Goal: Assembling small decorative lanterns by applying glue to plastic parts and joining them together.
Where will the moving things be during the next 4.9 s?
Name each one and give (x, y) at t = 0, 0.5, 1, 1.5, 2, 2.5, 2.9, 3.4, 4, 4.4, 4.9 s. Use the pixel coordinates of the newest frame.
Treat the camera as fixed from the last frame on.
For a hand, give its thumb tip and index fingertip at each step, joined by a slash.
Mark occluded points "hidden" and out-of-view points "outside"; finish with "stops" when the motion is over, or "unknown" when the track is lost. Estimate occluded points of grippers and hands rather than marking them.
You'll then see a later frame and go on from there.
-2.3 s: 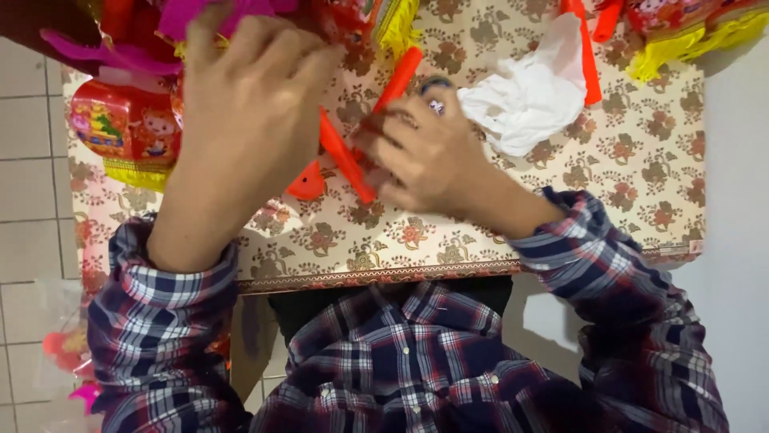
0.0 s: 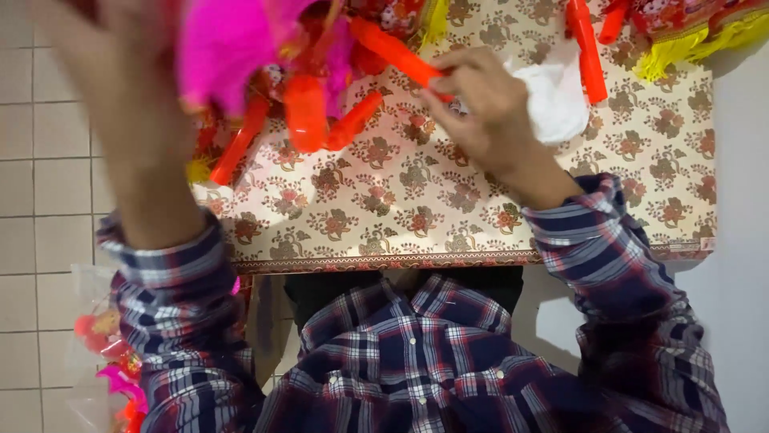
red lantern with pink roof: (204, 42) (242, 31) (128, 89) (290, 155) (278, 136) stops
orange-red handle tube: (402, 57) (396, 71) (498, 138) (514, 138) (483, 125) (468, 126) (471, 123) (480, 121) (479, 117) stops
orange-red handle cap with wire: hidden hidden (438, 136) (458, 156) (433, 123) (434, 122) (429, 124) (432, 120) (428, 113) stops
left hand: outside (215, 45)/outside (82, 153)/(43, 92) (286, 195)/(223, 135) (392, 203)/(389, 192) (447, 132)/(434, 110) (448, 128)/(439, 104) (448, 124)/(441, 100) (440, 118)/(437, 95) stops
right hand: (421, 87)/(437, 86) (383, 153)/(380, 123) (451, 167)/(456, 120) (497, 155)/(471, 144) (486, 114)/(464, 112) (462, 126)/(465, 120) (472, 121)/(458, 107) (457, 129)/(479, 101) (461, 128)/(476, 98) (455, 117)/(475, 95) (452, 123)/(469, 98)

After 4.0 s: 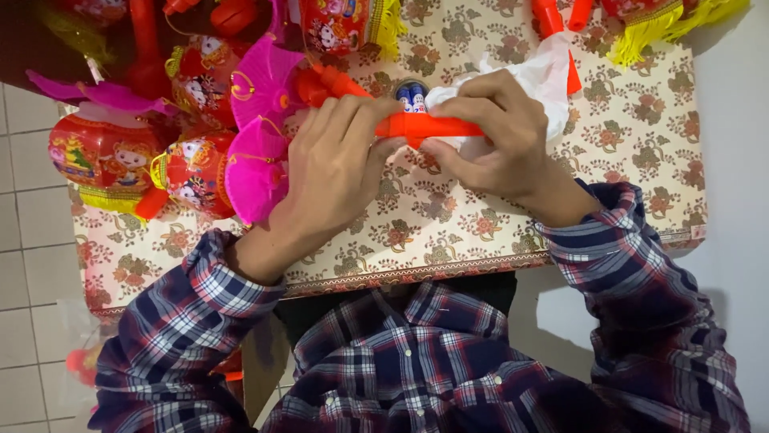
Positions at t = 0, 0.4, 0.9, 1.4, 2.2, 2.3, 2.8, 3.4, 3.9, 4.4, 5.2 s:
orange-red handle tube: (442, 126) (437, 123) (438, 125) (456, 115) (365, 152) (352, 133) (376, 135) (404, 137) (404, 150) (407, 188) (390, 183)
blue and white battery: (418, 99) (418, 99) (418, 99) (418, 99) (418, 99) (418, 99) (418, 99) (462, 105) (437, 138) hidden hidden
blue and white battery: (405, 99) (405, 99) (405, 99) (405, 99) (405, 99) (405, 99) (405, 99) (459, 122) (443, 153) (509, 213) hidden
left hand: (402, 131)/(395, 107) (404, 133)/(388, 108) (401, 129)/(390, 107) (400, 126)/(391, 118) (354, 156)/(374, 131) (330, 132)/(348, 107) (382, 142)/(392, 111) (412, 146)/(422, 107) (427, 163)/(431, 124) (409, 174)/(435, 172) (405, 205)/(418, 158)
right hand: (426, 138)/(438, 106) (418, 127)/(435, 103) (415, 134)/(430, 107) (427, 122)/(458, 103) (429, 147)/(412, 132) (426, 133)/(404, 122) (412, 127)/(406, 105) (500, 107)/(477, 82) (460, 136)/(436, 119) (541, 259)/(585, 258) (426, 199)/(434, 164)

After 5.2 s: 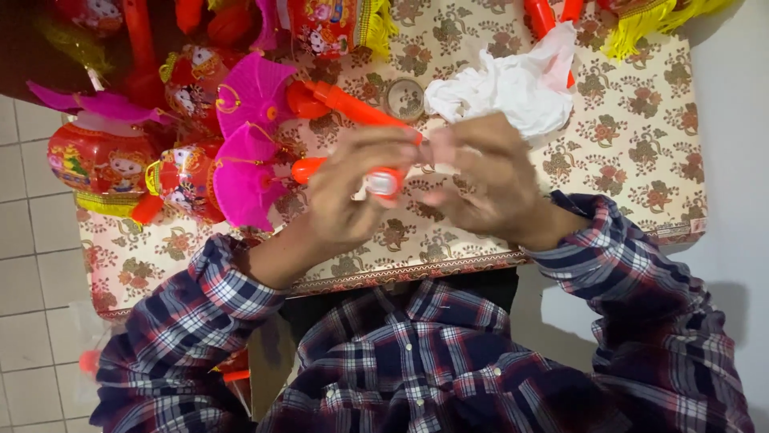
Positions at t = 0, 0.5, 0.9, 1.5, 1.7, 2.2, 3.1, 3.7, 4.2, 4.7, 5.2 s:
orange-red handle tube: (384, 183) (406, 153) (510, 69) (444, 119) (457, 110) (453, 130) (456, 91) (443, 96) (446, 101) (438, 104) (446, 95)
orange-red handle cap with wire: hidden hidden hidden (382, 127) (386, 126) (388, 145) (368, 118) (359, 115) (368, 120) (373, 123) (360, 118)
left hand: (399, 204)/(412, 157) (396, 183)/(398, 122) (381, 158)/(381, 136) (386, 138)/(387, 104) (383, 133)/(387, 101) (398, 147)/(400, 127) (384, 128)/(371, 96) (375, 124)/(366, 95) (381, 128)/(370, 102) (384, 131)/(376, 105) (378, 129)/(361, 104)
right hand: (422, 198)/(429, 163) (414, 161)/(413, 149) (522, 80)/(484, 75) (441, 125)/(445, 105) (434, 110)/(445, 91) (469, 97)/(456, 86) (491, 89)/(497, 66) (510, 86)/(488, 61) (513, 72)/(483, 86) (502, 78)/(480, 93) (503, 93)/(489, 69)

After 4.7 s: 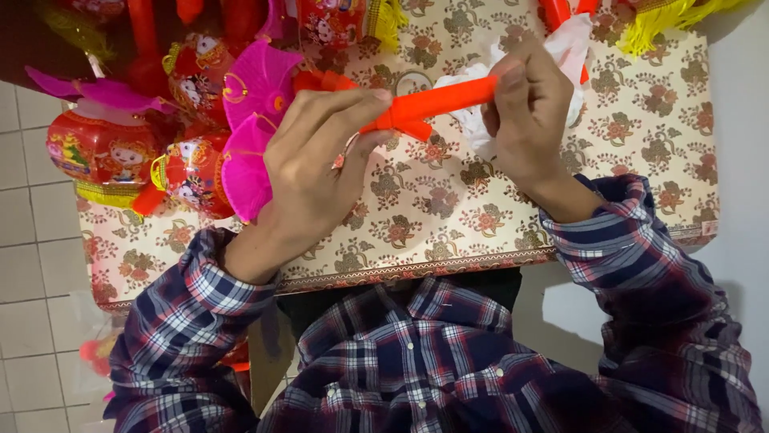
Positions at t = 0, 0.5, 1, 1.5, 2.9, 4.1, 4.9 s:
red lantern with pink roof: (214, 174) (214, 174) (214, 174) (214, 174) (275, 174) (373, 145) (392, 142)
orange-red handle tube: (447, 99) (455, 89) (459, 112) (455, 108) (447, 109) (486, 112) (496, 86)
orange-red handle cap with wire: (380, 118) (367, 112) (385, 126) (372, 119) (421, 72) (483, 54) (500, 24)
left hand: (390, 126)/(382, 98) (384, 124)/(368, 97) (396, 136)/(385, 115) (385, 130)/(372, 105) (299, 220)/(245, 126) (319, 144)/(344, 93) (345, 142)/(353, 102)
right hand: (514, 73)/(490, 89) (515, 88)/(500, 64) (523, 74)/(509, 122) (468, 116)/(472, 85) (455, 107)/(425, 93) (485, 122)/(453, 81) (500, 94)/(471, 67)

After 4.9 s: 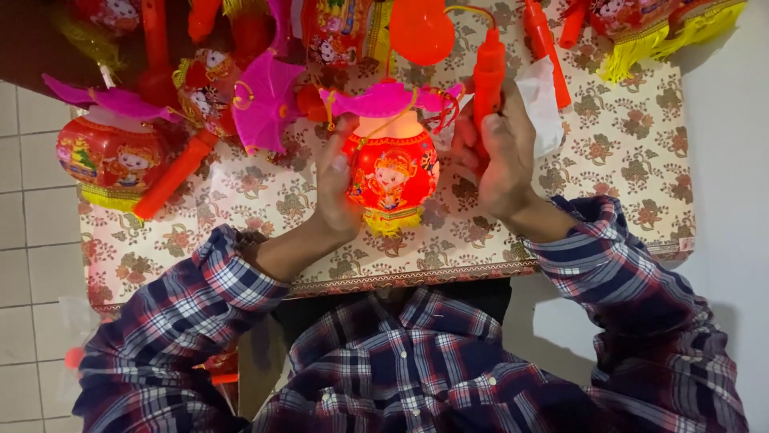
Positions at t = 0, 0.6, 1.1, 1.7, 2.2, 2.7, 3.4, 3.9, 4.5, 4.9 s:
red lantern with pink roof: (389, 156) (377, 132) (354, 167) (281, 167) stops
orange-red handle tube: (487, 108) (504, 103) (524, 109) (446, 152) (463, 153) (453, 154) (443, 156) (444, 159) (434, 160) (436, 153)
orange-red handle cap with wire: (490, 53) (500, 49) (481, 110) (419, 150) (410, 155) hidden hidden (406, 152) (399, 158) hidden
left hand: (345, 155)/(353, 118) (367, 149)/(359, 116) (363, 208)/(342, 110) (447, 156)/(417, 127) (424, 141)/(420, 128) (415, 129)/(415, 126) (415, 133)/(418, 129) (440, 171)/(401, 143) (427, 153)/(385, 154) (441, 163)/(414, 130)
right hand: (490, 115)/(464, 90) (516, 92)/(483, 67) (515, 101)/(503, 113) (454, 149)/(435, 140) (438, 163)/(440, 120) (440, 167)/(444, 126) (437, 168)/(422, 130) (422, 167)/(433, 143) (414, 170)/(426, 142) (434, 162)/(429, 136)

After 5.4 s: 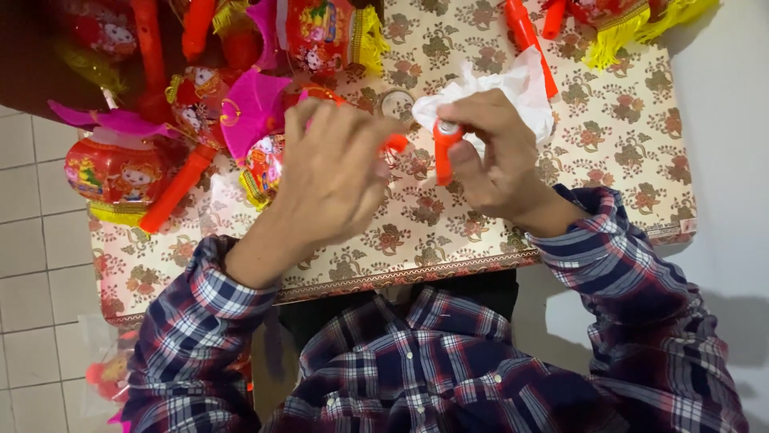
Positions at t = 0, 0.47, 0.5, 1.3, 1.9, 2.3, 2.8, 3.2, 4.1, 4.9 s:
orange-red handle tube: (446, 154) (425, 171) (425, 170) (375, 111) (405, 161) (373, 138) (346, 89) (330, 79) (533, 98) (432, 138)
blue and white battery: hidden hidden hidden hidden hidden hidden (437, 89) (414, 119) (402, 107) (402, 107)
left hand: (379, 165)/(396, 128) (418, 170)/(398, 154) (420, 171)/(398, 154) (382, 142)/(349, 144) (395, 174)/(380, 147) (393, 159)/(347, 112) (333, 129)/(299, 119) (323, 130)/(285, 116) (396, 167)/(404, 136) (392, 164)/(372, 134)
right hand: (453, 146)/(443, 112) (450, 172)/(455, 155) (453, 169)/(458, 152) (402, 143)/(400, 125) (442, 126)/(416, 126) (416, 128)/(387, 140) (432, 98)/(437, 88) (417, 120)/(402, 111) (544, 112)/(502, 94) (425, 130)/(413, 120)

